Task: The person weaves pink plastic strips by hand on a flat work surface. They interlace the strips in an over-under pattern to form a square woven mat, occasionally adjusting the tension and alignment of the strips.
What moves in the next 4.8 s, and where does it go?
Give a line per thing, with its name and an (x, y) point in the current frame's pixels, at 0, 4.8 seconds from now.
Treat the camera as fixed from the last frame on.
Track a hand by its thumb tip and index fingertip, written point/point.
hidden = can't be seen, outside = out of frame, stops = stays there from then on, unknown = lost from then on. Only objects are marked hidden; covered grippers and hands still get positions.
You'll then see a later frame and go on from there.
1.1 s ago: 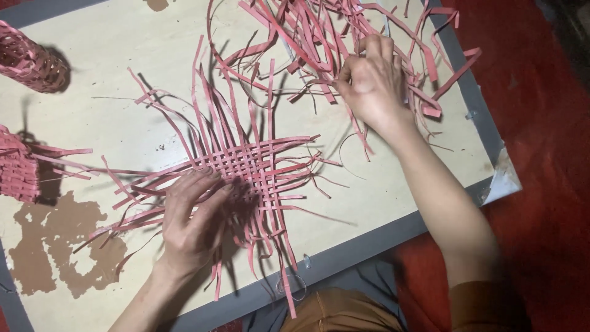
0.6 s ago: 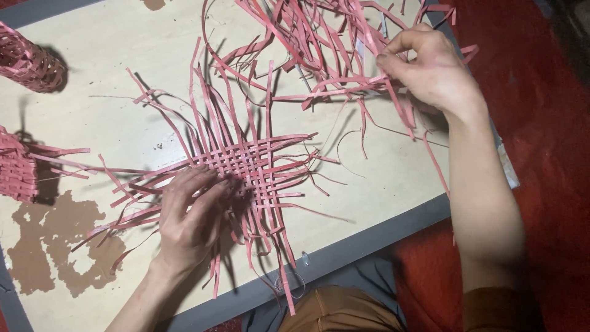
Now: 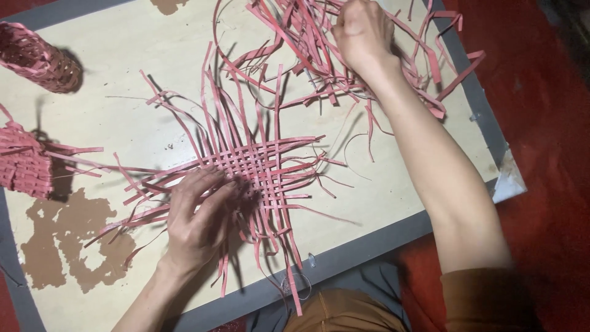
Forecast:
pile of loose pink strips: (350, 44) (408, 56)
left hand: (238, 202)/(229, 185) outside/(414, 17)
right hand: (345, 28)/(345, 37) (409, 1)/(427, 7)

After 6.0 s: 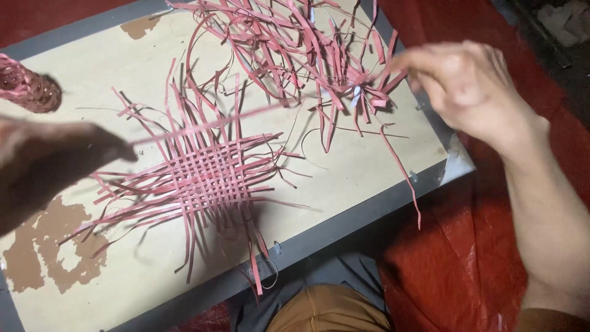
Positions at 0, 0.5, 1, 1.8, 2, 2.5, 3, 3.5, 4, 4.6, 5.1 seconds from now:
long pink plastic strip: (254, 112) outside outside (213, 309) (219, 282) (259, 216) (219, 172) (203, 112) (176, 155) (162, 130) (267, 167)
left hand: (123, 162)/(133, 161) outside outside outside outside (67, 289)/(89, 268) (78, 215)/(91, 199) (145, 197)/(162, 200) (96, 178)/(119, 169) (159, 153)/(163, 150) (169, 144)/(172, 148)
right hand: (433, 72)/(385, 72) outside/(245, 316) outside (329, 233)/(316, 233) (335, 198)/(327, 197) (441, 155)/(421, 148) (345, 148)/(344, 168) (223, 189)/(218, 114) (212, 154)/(202, 152) (185, 132)/(160, 127) (195, 135)/(180, 133)

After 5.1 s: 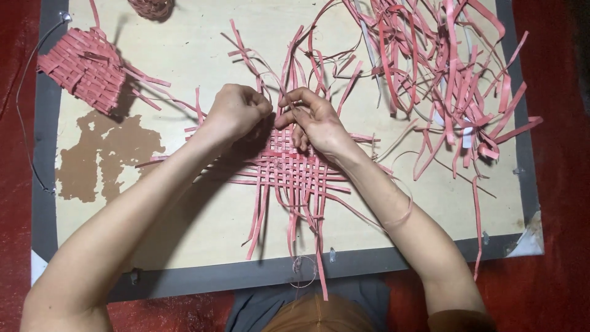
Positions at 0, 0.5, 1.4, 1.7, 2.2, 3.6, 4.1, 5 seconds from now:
long pink plastic strip: (355, 172) (299, 124) (410, 189) (414, 191) (405, 193) (381, 189) (379, 189) (393, 189)
left hand: (265, 107)/(264, 112) (269, 110)/(271, 107) (247, 89)/(238, 92) (254, 92)/(245, 90) (273, 95)/(245, 91) (240, 111)/(235, 117) (244, 119)/(239, 119) (252, 131)/(246, 131)
right hand: (296, 110)/(284, 102) (290, 107)/(283, 101) (275, 118)/(270, 120) (276, 115)/(271, 118) (277, 118)/(276, 124) (277, 111)/(272, 110) (283, 109)/(282, 109) (302, 132)/(305, 128)

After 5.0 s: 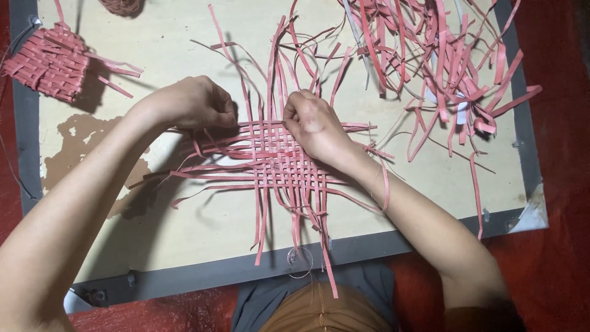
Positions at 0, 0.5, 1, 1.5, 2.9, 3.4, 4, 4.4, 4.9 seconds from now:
long pink plastic strip: (384, 175) (387, 168) (385, 166) (383, 163) (273, 86) (257, 82) (234, 79) (248, 72) (268, 51)
left hand: (236, 126)/(230, 127) (233, 124)/(228, 110) (261, 161)/(284, 139) (252, 158)/(267, 124) (252, 163)/(269, 126) (254, 161)/(269, 126) (260, 161)/(266, 136) (259, 161)/(267, 131) (259, 159)/(266, 124)
right hand: (288, 123)/(291, 119) (285, 123)/(286, 119) (287, 121)/(286, 119) (285, 121)/(284, 119) (274, 103)/(268, 80) (281, 99)/(266, 96) (249, 97)/(249, 71) (265, 106)/(280, 101) (286, 110)/(286, 93)

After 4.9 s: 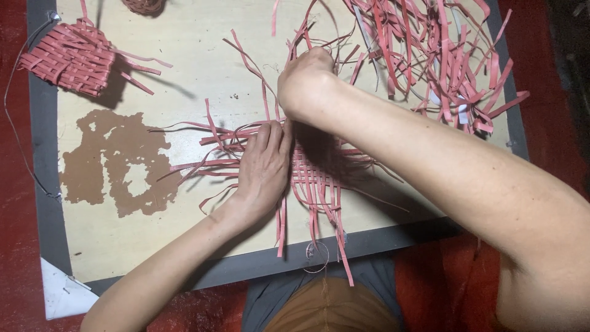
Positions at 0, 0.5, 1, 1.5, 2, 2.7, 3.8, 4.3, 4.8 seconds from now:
long pink plastic strip: (290, 51) (291, 95) (319, 115) (316, 113) (316, 116) (388, 147) (296, 115) stops
woven pink strip mat: (307, 155) (306, 154) (307, 151) (311, 148) (309, 148) (310, 148) stops
left hand: (279, 153)/(287, 120) (278, 151)/(285, 118) (275, 153)/(288, 118) (277, 155)/(289, 118) (276, 155)/(289, 117) (278, 157)/(290, 120) (253, 114)/(253, 111) (257, 115)/(255, 116) (252, 106)/(263, 109)
right hand: (306, 106)/(304, 91) (292, 114)/(304, 130) (313, 122)/(329, 141) (316, 113)/(324, 122) (315, 120)/(322, 131) (311, 115)/(309, 106) (312, 133)/(299, 116) stops

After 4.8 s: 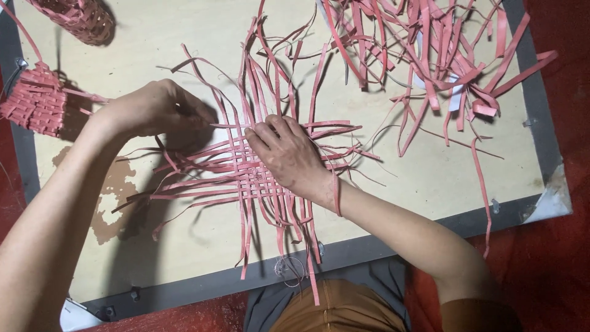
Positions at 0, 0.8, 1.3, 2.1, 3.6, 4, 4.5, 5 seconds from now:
long pink plastic strip: (244, 126) (234, 132) (234, 136) (239, 134) (277, 85) (270, 82) (242, 55) (219, 60)
left hand: (198, 127)/(213, 127) (197, 149)/(207, 151) (180, 134)/(178, 124) (233, 172)/(238, 136) (244, 178)/(251, 133) (256, 171)/(254, 125) (258, 171)/(266, 132) (259, 168)/(265, 129)
right hand: (268, 141)/(249, 129) (260, 143)/(241, 129) (261, 144)/(241, 133) (254, 143)/(241, 133) (263, 123)/(261, 116) (270, 113)/(269, 103) (262, 105)/(260, 111) (256, 96)/(249, 98)

